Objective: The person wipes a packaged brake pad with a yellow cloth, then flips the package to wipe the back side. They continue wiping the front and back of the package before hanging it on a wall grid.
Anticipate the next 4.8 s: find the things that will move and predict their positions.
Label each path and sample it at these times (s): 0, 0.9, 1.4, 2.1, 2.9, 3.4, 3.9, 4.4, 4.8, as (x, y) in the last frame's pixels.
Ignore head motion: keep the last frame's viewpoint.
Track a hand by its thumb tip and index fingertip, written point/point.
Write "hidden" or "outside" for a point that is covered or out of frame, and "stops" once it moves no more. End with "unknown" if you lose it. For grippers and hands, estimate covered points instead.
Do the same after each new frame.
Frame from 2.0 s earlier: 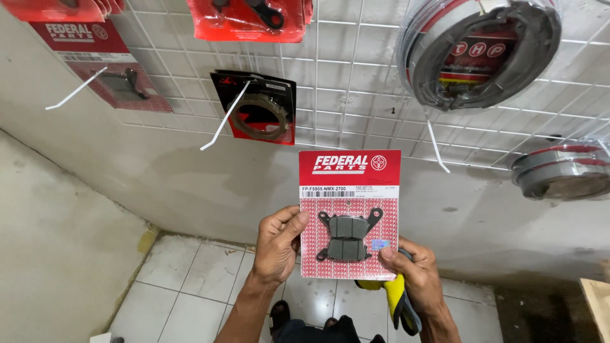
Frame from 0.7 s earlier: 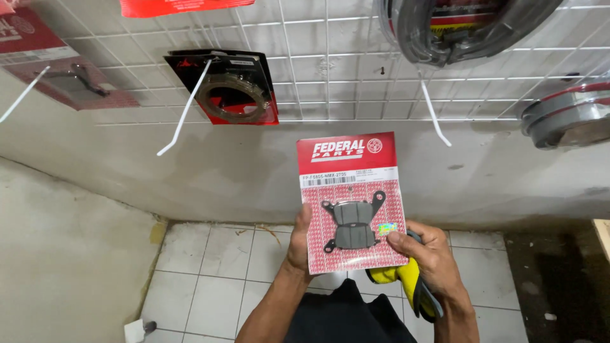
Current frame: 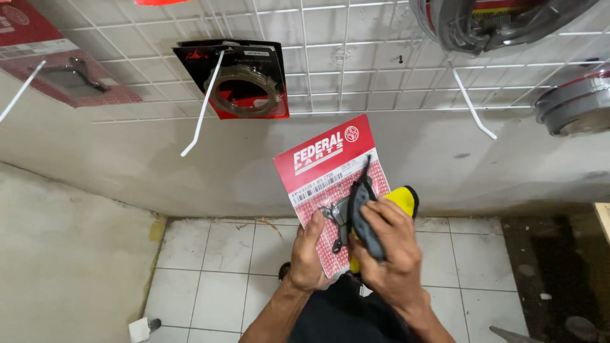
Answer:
red Federal Parts brake pad package: (335, 195) (311, 197) (315, 195) (312, 188) (310, 186) (300, 183) (297, 186) stops
yellow and gray cloth: (376, 217) (353, 212) (345, 215) (343, 205) (346, 198) (350, 204) (349, 219) (348, 224) (339, 223)
left hand: (319, 214)/(345, 191) (296, 221)/(326, 203) (299, 221)/(321, 200) (298, 213)/(317, 190) (293, 215)/(314, 192) (282, 213)/(309, 186) (278, 214)/(304, 189) (276, 219)/(306, 195) (277, 219)/(307, 195)
right hand: (356, 245)/(363, 211) (335, 232)/(332, 205) (322, 248)/(317, 215) (332, 231)/(327, 201) (336, 218)/(336, 189) (335, 234)/(335, 205) (327, 249)/(329, 221) (324, 257)/(327, 224) (320, 253)/(320, 219)

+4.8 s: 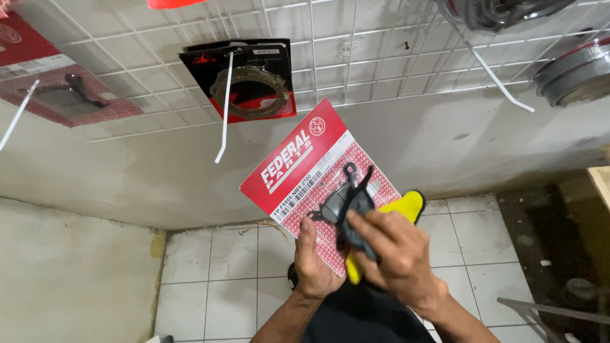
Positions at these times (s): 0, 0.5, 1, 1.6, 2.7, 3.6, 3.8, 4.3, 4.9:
red Federal Parts brake pad package: (324, 188) (333, 189) (336, 187) (336, 186) (348, 197) (340, 204) (338, 203) (356, 196) (342, 195)
yellow and gray cloth: (370, 216) (360, 209) (354, 211) (362, 206) (360, 218) (377, 239) (376, 239) (346, 227) (369, 240)
left hand: (307, 219)/(334, 192) (315, 221)/(343, 192) (315, 222)/(343, 200) (314, 216)/(345, 192) (324, 218)/(352, 205) (322, 225)/(348, 206) (320, 222)/(353, 207) (319, 218)/(352, 206) (307, 216)/(338, 187)
right hand: (353, 249)/(351, 215) (357, 236)/(351, 200) (351, 245)/(342, 208) (358, 236)/(354, 201) (359, 246)/(350, 213) (378, 224)/(373, 191) (382, 227)/(376, 197) (343, 254)/(335, 224) (365, 252)/(362, 225)

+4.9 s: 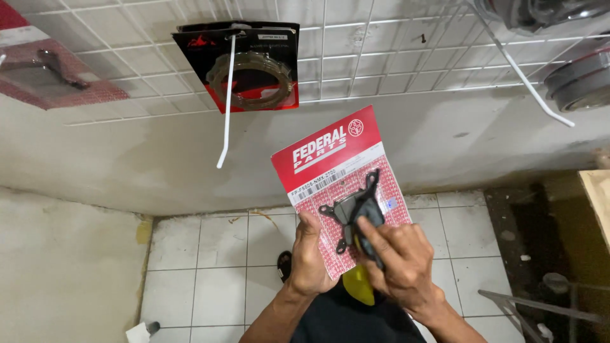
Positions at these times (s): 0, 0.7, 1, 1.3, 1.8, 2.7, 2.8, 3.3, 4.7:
red Federal Parts brake pad package: (342, 192) (340, 181) (322, 189) (333, 197) (341, 200) (320, 197) (306, 191) (313, 191) (201, 224)
yellow and gray cloth: (366, 238) (343, 238) (374, 241) (381, 227) (359, 215) (359, 238) (337, 248) (382, 255) (291, 269)
left hand: (305, 214)/(338, 184) (303, 221)/(331, 200) (288, 219)/(316, 181) (303, 228)/(330, 192) (308, 230)/(343, 201) (287, 230)/(317, 196) (274, 223)/(301, 189) (272, 202)/(301, 172) (124, 249)/(164, 211)
right hand: (361, 251)/(360, 224) (332, 275)/(329, 240) (373, 243)/(375, 219) (373, 229)/(372, 200) (347, 249)/(348, 215) (350, 233)/(360, 204) (328, 276)/(329, 249) (392, 215)/(386, 202) (273, 237)/(265, 231)

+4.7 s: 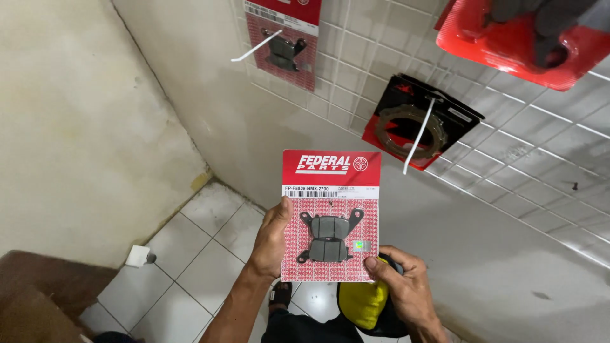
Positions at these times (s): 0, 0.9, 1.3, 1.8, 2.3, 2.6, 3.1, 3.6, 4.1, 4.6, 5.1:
red Federal Parts brake pad package: (330, 217) (266, 159) (252, 122) (242, 90) (244, 86) (243, 90) (240, 89) (253, 82) (257, 72) (269, 63) (273, 54)
yellow and gray cloth: (369, 301) (310, 239) (284, 209) (259, 187) (263, 183) (264, 184) (262, 182) (256, 172) (259, 164) (266, 158) (273, 148)
left hand: (286, 200)/(318, 192) (213, 142)/(232, 138) (141, 100)/(194, 81) (162, 63)/(192, 46) (186, 113)/(211, 99) (183, 147)/(209, 135) (179, 72)/(211, 65) (191, 65)/(224, 62) (209, 81)/(212, 79) (225, 64)/(228, 63) (233, 56)/(236, 55)
right hand: (369, 265)/(361, 255) (309, 200)/(305, 193) (292, 166)/(290, 158) (271, 137)/(269, 129) (274, 131)/(271, 124) (274, 133)/(270, 126) (266, 132)/(267, 126) (264, 124)/(266, 117) (269, 117)/(270, 110) (271, 107)/(274, 102) (277, 94)/(281, 90)

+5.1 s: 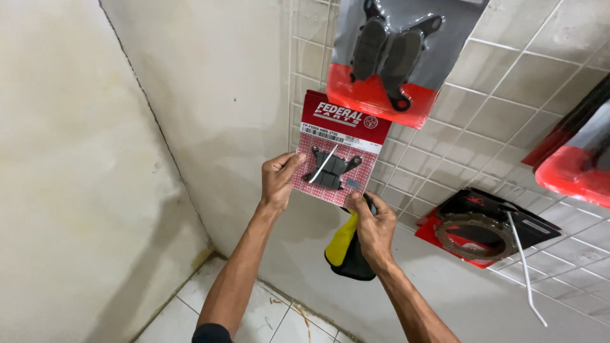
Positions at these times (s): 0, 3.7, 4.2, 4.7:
red Federal Parts brake pad package: (338, 153) (323, 165) stops
yellow and gray cloth: (349, 248) hidden outside outside

